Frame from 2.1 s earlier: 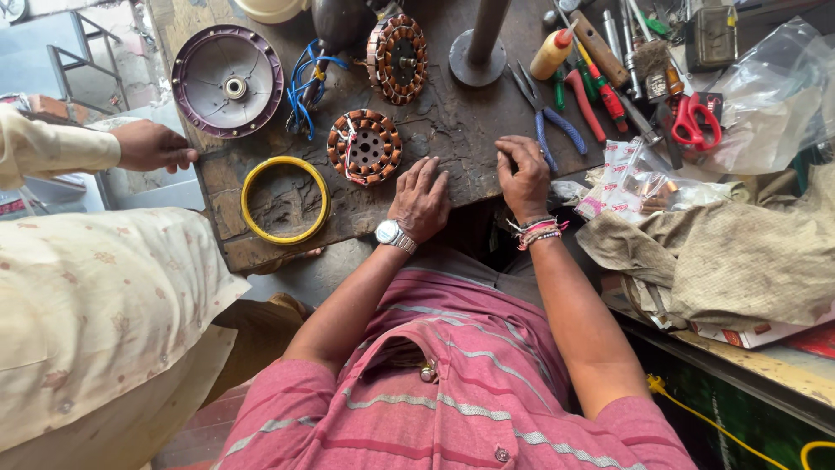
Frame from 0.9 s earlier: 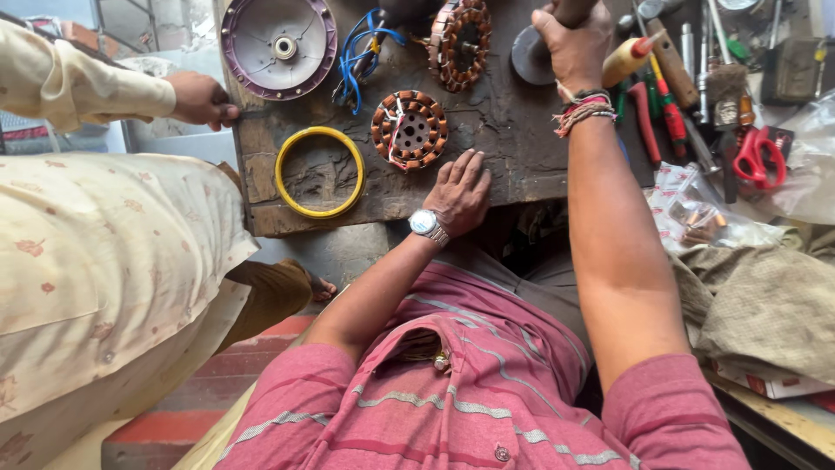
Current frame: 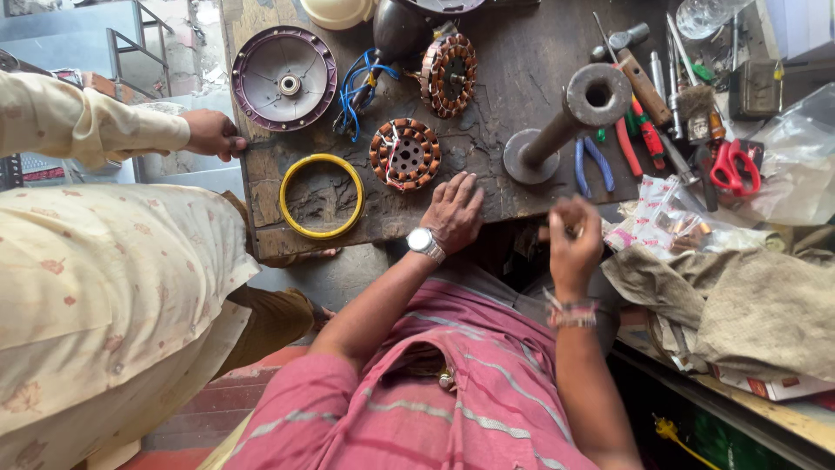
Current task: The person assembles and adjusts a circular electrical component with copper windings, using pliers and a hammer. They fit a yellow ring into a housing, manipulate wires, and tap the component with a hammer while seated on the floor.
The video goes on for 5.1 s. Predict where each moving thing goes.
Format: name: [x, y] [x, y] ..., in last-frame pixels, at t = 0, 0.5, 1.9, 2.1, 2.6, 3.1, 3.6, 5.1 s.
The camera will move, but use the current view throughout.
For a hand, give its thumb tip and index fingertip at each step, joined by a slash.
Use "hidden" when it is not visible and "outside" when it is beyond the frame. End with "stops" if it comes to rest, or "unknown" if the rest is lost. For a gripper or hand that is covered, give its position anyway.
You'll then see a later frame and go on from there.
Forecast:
copper-wound stator with shaft: [449, 74] [449, 74] [449, 74] [449, 74] [449, 74] [449, 74] [449, 74] [480, 125]
left hand: [478, 216]/[481, 189] [490, 159]/[491, 138] [478, 229]/[472, 183] [480, 230]/[477, 181] [481, 231]/[484, 183] [482, 233]/[485, 184] [486, 233]/[486, 184] [459, 122]/[454, 99]
right hand: [552, 219]/[570, 201] [550, 268]/[550, 261] [648, 263]/[654, 248] [642, 261]/[650, 253] [630, 261]/[654, 247] [631, 261]/[656, 244] stops

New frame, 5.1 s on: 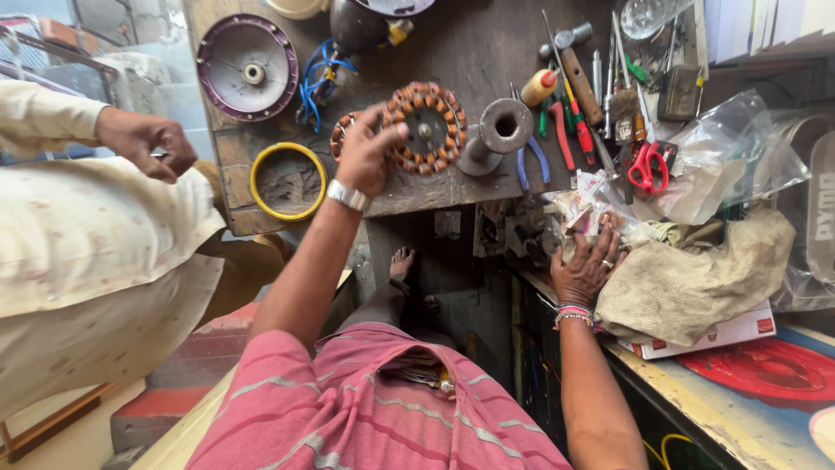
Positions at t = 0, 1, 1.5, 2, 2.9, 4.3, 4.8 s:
copper-wound stator with shaft: [424, 128] [476, 175] [528, 131] [512, 119] stops
small green cutter: [635, 69] [635, 69] [635, 69] [635, 69] [635, 69] [539, 255] [504, 249]
left hand: [404, 128]/[401, 103] [445, 175]/[454, 120] [458, 128]/[477, 83] [467, 107]/[475, 87] [411, 189]/[416, 172] [507, 243]/[513, 238] [488, 238]/[500, 233]
right hand: [562, 247]/[580, 232] [561, 231]/[547, 195] [579, 119]/[593, 82] [590, 109]/[567, 78] [647, 117]/[649, 111] [541, 254]/[544, 249] [542, 257]/[517, 233]

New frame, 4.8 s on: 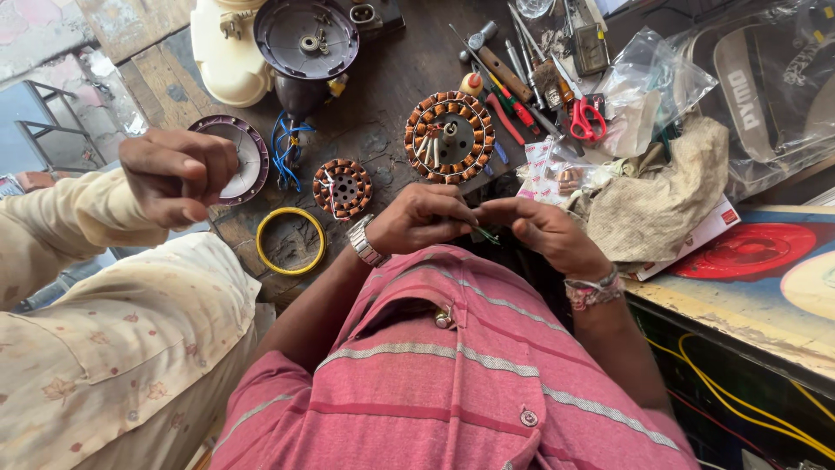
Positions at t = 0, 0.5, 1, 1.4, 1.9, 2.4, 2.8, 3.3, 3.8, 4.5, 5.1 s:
copper-wound stator with shaft: [449, 137] [452, 137] [453, 136] [455, 136] [452, 135] [450, 140] [452, 138] [500, 136] stops
small green cutter: [485, 232] hidden hidden hidden hidden hidden [566, 43] stops
left hand: [464, 231]/[471, 224] [468, 186]/[416, 116] [476, 179]/[417, 105] [474, 182]/[418, 107] [473, 180]/[416, 103] [469, 180]/[420, 106] [470, 183]/[422, 105] [458, 158]/[450, 108] [675, 448]/[693, 440] outside outside
right hand: [510, 230]/[487, 218] [513, 150]/[518, 142] [499, 148]/[502, 138] [504, 153]/[507, 144] [513, 151]/[517, 144] [584, 53]/[585, 47] [502, 239]/[499, 236] [630, 353]/[639, 347] outside outside outside

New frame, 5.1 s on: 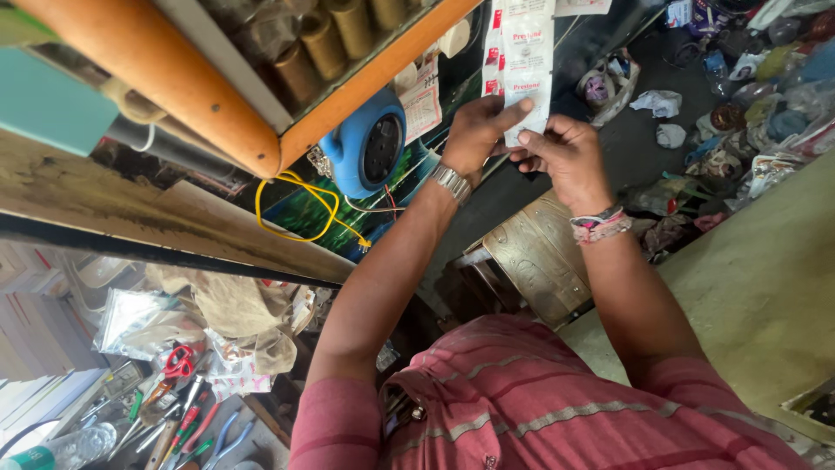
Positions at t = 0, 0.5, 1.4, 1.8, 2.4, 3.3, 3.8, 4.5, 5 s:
flanged metal pipe stand: outside outside outside outside outside outside hidden hidden [351, 381]
small white sachet: [524, 128] [540, 118] [532, 125] [513, 148] [408, 351] outside stops
left hand: [522, 105]/[521, 113] [542, 76]/[544, 86] [531, 62]/[544, 78] [505, 58]/[513, 76] [428, 342]/[423, 329] outside outside outside outside
right hand: [524, 134]/[522, 131] [544, 119]/[529, 118] [537, 122]/[526, 109] [517, 153]/[503, 153] [438, 328]/[428, 320] [331, 434]/[316, 425] [301, 456]/[288, 445] outside [367, 399]/[356, 392]

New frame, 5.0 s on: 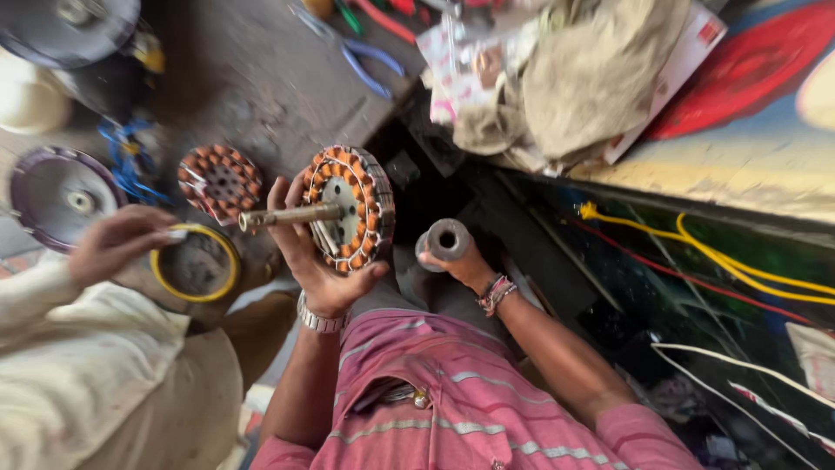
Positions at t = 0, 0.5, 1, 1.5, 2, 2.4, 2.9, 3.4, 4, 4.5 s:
copper-wound stator with shaft: [346, 209] [396, 206] [412, 162] [427, 178] stops
flanged metal pipe stand: [444, 244] [466, 253] [432, 191] hidden hidden hidden [413, 187] stops
left hand: [381, 270]/[281, 191] [410, 226]/[361, 188] [421, 187]/[391, 150] [427, 198]/[416, 161] [425, 201]/[423, 162] [426, 202]/[425, 163] [402, 170]/[396, 147] [322, 150]/[314, 144] [343, 174]/[323, 150] [331, 129]/[344, 125]
right hand: [422, 261]/[428, 247] [451, 253]/[457, 239] [423, 201]/[427, 194] [448, 188]/[448, 178] [445, 186]/[445, 176] [444, 189]/[445, 177] [458, 199]/[463, 187] stops

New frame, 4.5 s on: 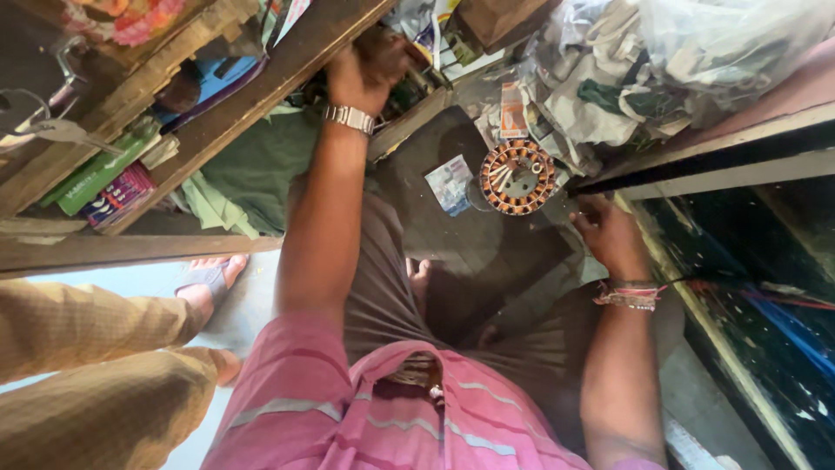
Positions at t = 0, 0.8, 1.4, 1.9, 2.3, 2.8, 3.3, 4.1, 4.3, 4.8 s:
large wooden-handled hammer: hidden [477, 185] [612, 240] [593, 245] [568, 235] [628, 244] [567, 241] [608, 251] [743, 285] [664, 254]
left hand: [343, 22]/[371, 25] [500, 308]/[490, 263] [519, 190]/[528, 153] [500, 210]/[512, 127] [499, 212]/[514, 133] [501, 216]/[514, 135] [501, 204]/[517, 132] [502, 214]/[515, 134] stops
right hand: [573, 216]/[583, 199] [503, 186]/[485, 174] [579, 260]/[599, 234] [568, 255]/[581, 241] [548, 239]/[566, 232] [590, 262]/[616, 237] [541, 240]/[554, 241] [589, 258]/[600, 258] [640, 277]/[644, 256] [609, 272]/[620, 254]

